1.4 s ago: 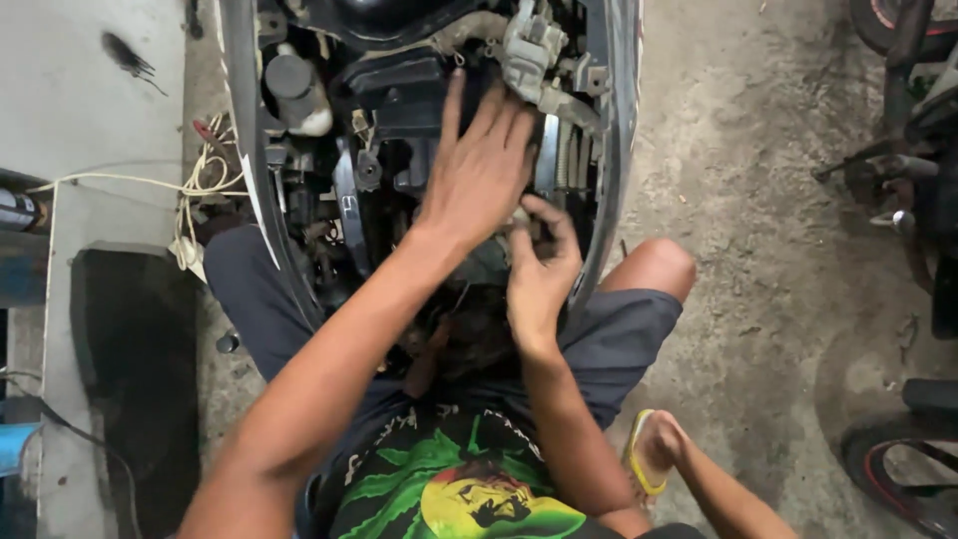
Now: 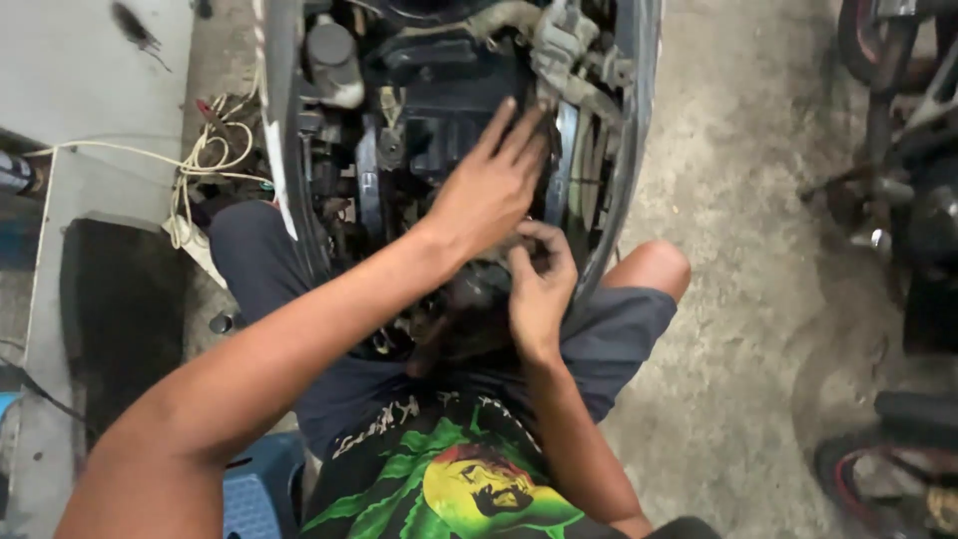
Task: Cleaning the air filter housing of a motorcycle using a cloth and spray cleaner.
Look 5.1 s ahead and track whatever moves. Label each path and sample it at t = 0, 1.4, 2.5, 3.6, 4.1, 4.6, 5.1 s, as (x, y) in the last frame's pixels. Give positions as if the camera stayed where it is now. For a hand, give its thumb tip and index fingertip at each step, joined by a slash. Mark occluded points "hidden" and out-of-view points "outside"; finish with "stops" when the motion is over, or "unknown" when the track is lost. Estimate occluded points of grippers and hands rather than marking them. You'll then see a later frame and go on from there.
dirty multicolored rag bundle: (494, 266) (467, 165) (364, 158) (475, 224) (439, 319) (466, 259) (445, 215)
left hand: (528, 194)/(546, 147) (416, 212)/(422, 192) (361, 218)/(395, 190) (421, 226)/(429, 221) (444, 302)/(467, 271) (408, 235)/(429, 268) (400, 155)/(419, 170)
right hand: (519, 250)/(520, 229) (487, 121)/(501, 106) (367, 133)/(351, 104) (496, 200)/(488, 204) (415, 290)/(407, 275) (461, 256)/(491, 214) (420, 250)/(462, 178)

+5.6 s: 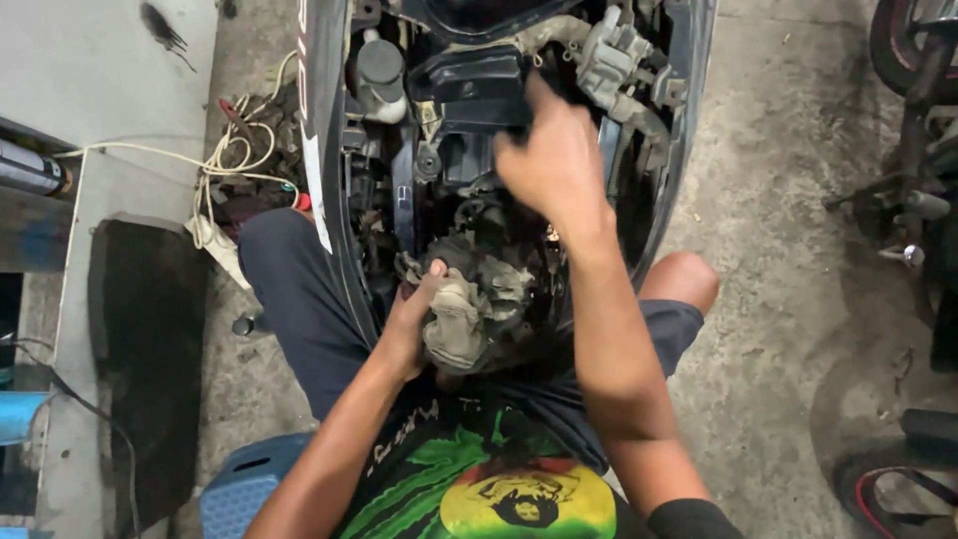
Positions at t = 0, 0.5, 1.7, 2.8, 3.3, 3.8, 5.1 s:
dirty multicolored rag bundle: (469, 304) (418, 330) (496, 170) (510, 161) (525, 173) (503, 164) (460, 182)
left hand: (442, 265)/(451, 289) (374, 295)/(413, 314) (474, 241)/(481, 184) (431, 247)/(427, 234) (428, 237)/(413, 213) (422, 250)/(410, 225) (372, 211)/(342, 186)
right hand: (506, 136)/(513, 94) (495, 316)/(514, 333) (507, 219)/(512, 172) (487, 122)/(491, 111) (495, 150)/(500, 111) (470, 172)/(465, 131) (451, 206)/(457, 179)

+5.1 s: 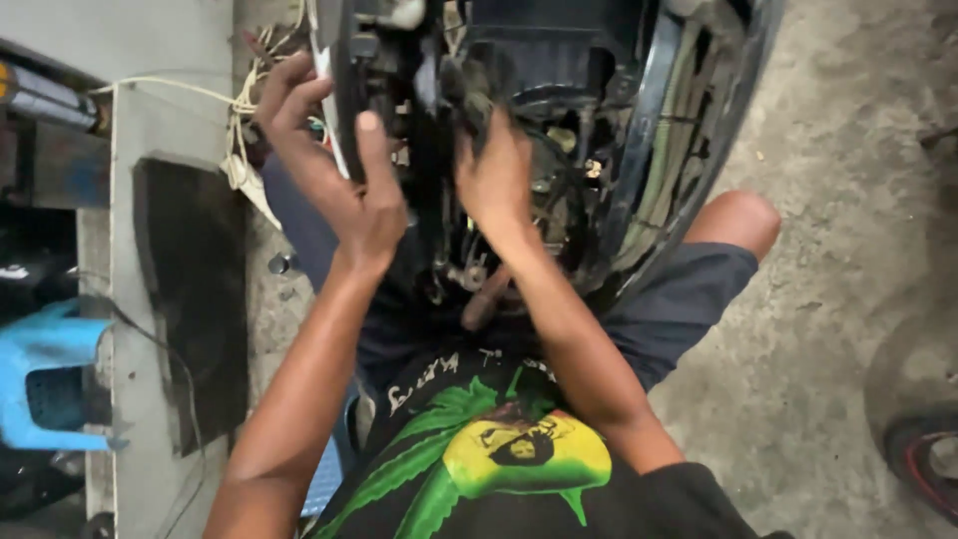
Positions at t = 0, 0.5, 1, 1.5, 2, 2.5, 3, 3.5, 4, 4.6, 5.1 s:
dirty multicolored rag bundle: (476, 102) (478, 164) (481, 97) (479, 148) (481, 129) (467, 143) (501, 134) (481, 125) (486, 146) (485, 150) outside
left hand: (361, 116)/(327, 87) (349, 103)/(324, 73) (342, 109)/(316, 89) (328, 102)/(314, 80) (447, 180)/(437, 156) (380, 116)/(378, 99) (378, 114)/(368, 100) (377, 114)/(371, 103) (372, 110)/(366, 99) (380, 106)/(371, 93) (375, 113)/(363, 99)
right hand: (466, 130)/(472, 99) (465, 185)/(474, 158) (468, 127)/(479, 117) (468, 169)/(485, 134) (476, 153)/(482, 117) (460, 171)/(481, 122) (477, 144)/(492, 130) (461, 150)/(472, 127) (470, 170)/(480, 145) (473, 172)/(492, 137) outside

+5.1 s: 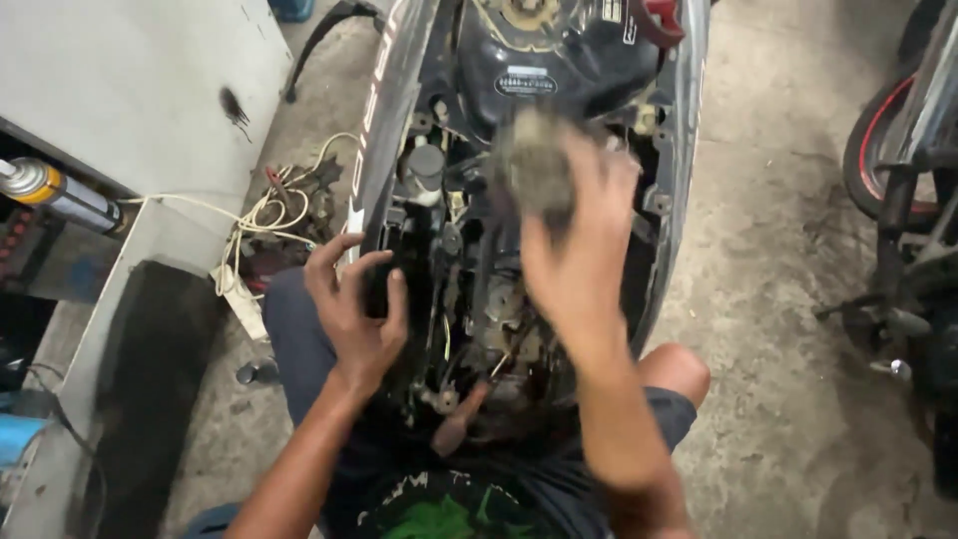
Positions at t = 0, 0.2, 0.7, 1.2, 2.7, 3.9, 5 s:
dirty multicolored rag bundle: (536, 165) (538, 71) (506, 77) (529, 308) (492, 300) (524, 315) (586, 352)
left hand: (393, 268)/(387, 259) (390, 270)/(383, 257) (390, 271)/(379, 258) (520, 313)/(528, 305) (458, 79)/(460, 14) (505, 327)/(514, 293) (236, 376)/(241, 370)
right hand: (538, 200)/(556, 133) (513, 27)/(532, 8) (531, 108)/(509, 53) (605, 333)/(605, 234) (516, 296)/(534, 291) (573, 258)/(567, 253) (686, 284)/(662, 272)

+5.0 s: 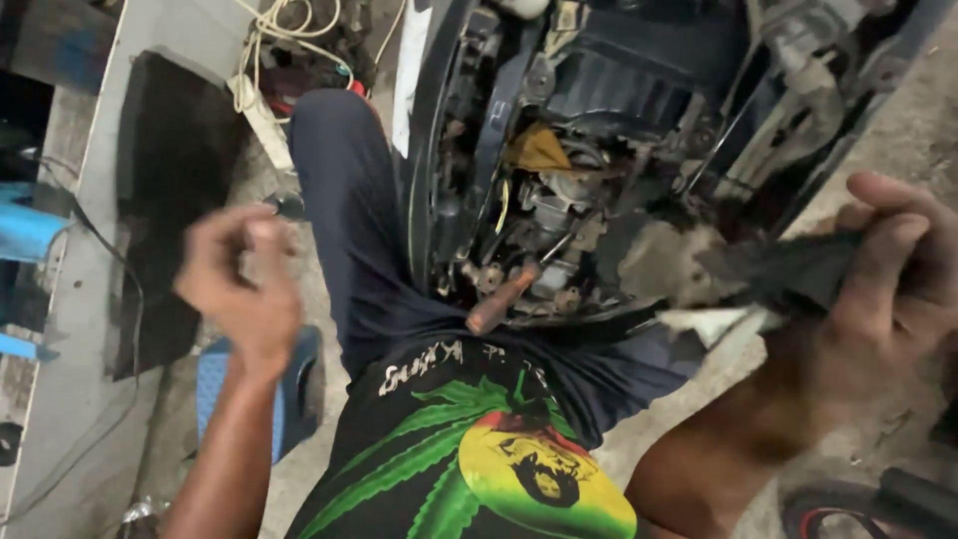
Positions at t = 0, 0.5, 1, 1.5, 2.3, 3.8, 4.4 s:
dirty multicolored rag bundle: (704, 269) (561, 230) (584, 232) (616, 254) (656, 234) (654, 248) (625, 230)
clear plastic bottle of green liquid: (286, 207) (286, 207) (281, 203) (200, 266) (542, 352) (609, 228) (614, 228)
left hand: (259, 221)/(265, 214) (301, 200)/(233, 193) (272, 195)/(261, 200) (95, 315)/(93, 231) (657, 328)/(613, 273) (744, 197)/(737, 144) (758, 188)/(753, 125)
right hand: (917, 210)/(869, 183) (604, 259)/(607, 199) (611, 272)/(639, 232) (700, 224)/(713, 229) (715, 215)/(726, 221) (629, 261)/(663, 225) (602, 236)/(643, 195)

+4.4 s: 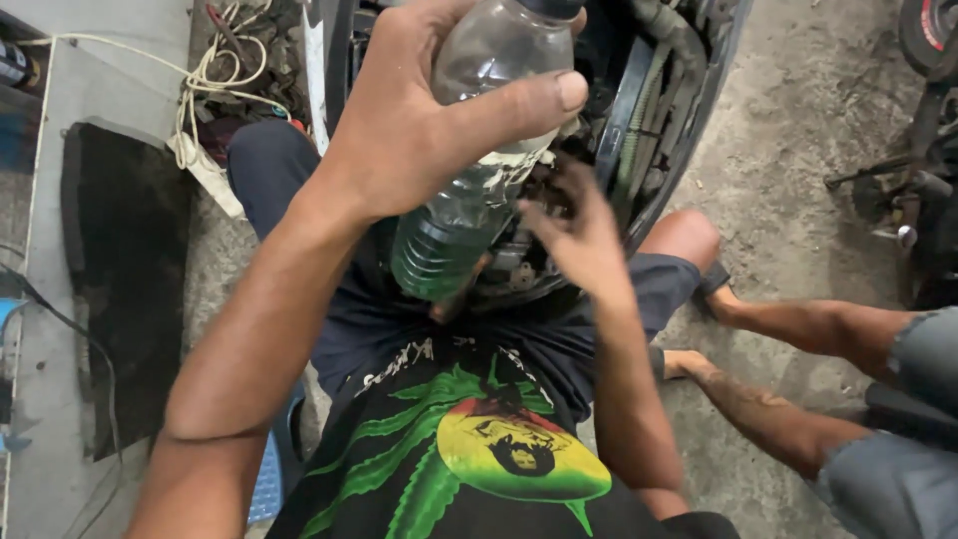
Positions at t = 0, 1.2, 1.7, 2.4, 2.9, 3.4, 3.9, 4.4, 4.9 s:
dirty multicolored rag bundle: (551, 195) (593, 104) (572, 90) (557, 93) (599, 91) (531, 128) (533, 143) (535, 144) (548, 160)
clear plastic bottle of green liquid: (479, 157) (480, 211) (469, 196) (463, 207) (452, 231) (423, 276) (422, 276) (430, 277) (146, 239)
left hand: (573, 90)/(564, 43) (563, 202)/(565, 176) (546, 186)/(542, 166) (535, 198)/(539, 154) (544, 224)/(534, 196) (564, 221)/(518, 215) (552, 207)/(516, 206) (547, 225)/(529, 221) (244, 269)/(150, 161)
right hand: (530, 203)/(561, 161) (626, 76)/(609, 82) (629, 122)/(645, 135) (597, 108)/(605, 117) (668, 103)/(657, 139) (590, 143)/(584, 163) (585, 148)/(579, 163) (591, 145)/(586, 161) (623, 154)/(622, 163)

